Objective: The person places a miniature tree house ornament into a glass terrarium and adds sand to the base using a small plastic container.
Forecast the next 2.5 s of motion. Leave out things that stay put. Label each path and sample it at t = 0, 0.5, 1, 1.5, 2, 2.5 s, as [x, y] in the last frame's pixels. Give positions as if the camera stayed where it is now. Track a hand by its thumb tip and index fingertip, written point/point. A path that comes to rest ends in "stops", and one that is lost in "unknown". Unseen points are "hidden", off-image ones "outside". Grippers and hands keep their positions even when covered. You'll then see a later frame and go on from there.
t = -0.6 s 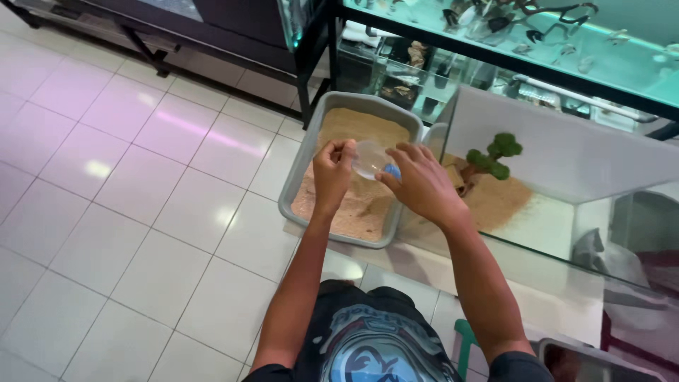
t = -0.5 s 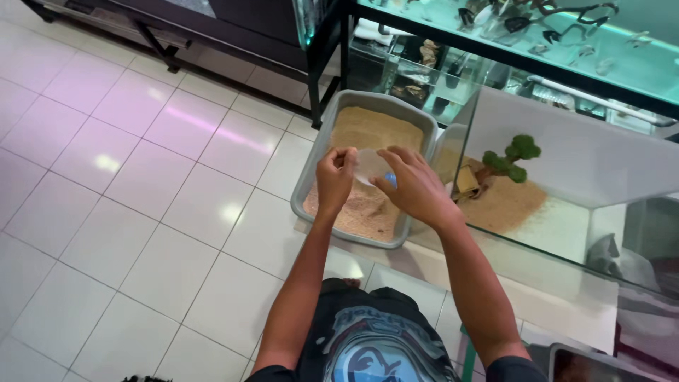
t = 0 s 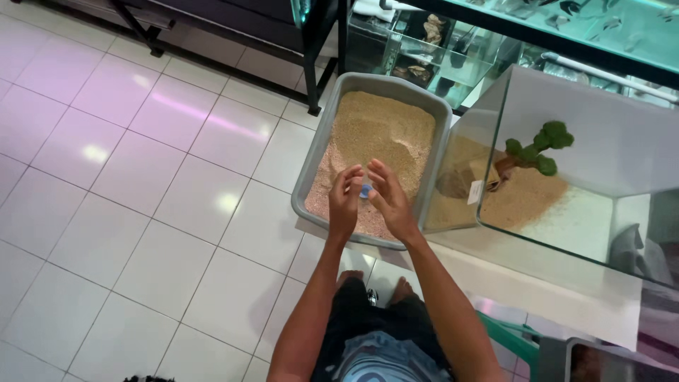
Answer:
reddish-brown rock: hidden hidden [582, 366] [582, 366] [582, 366] [576, 352]
left hand: [358, 178]/[359, 166] [378, 212]/[378, 196] [466, 300]/[471, 276] [578, 379]/[589, 364] outside/[620, 379] [586, 358]/[599, 355]
right hand: [367, 190]/[375, 159] [380, 230]/[379, 203] [461, 311]/[477, 284] outside/[593, 373] outside [562, 339]/[595, 348]

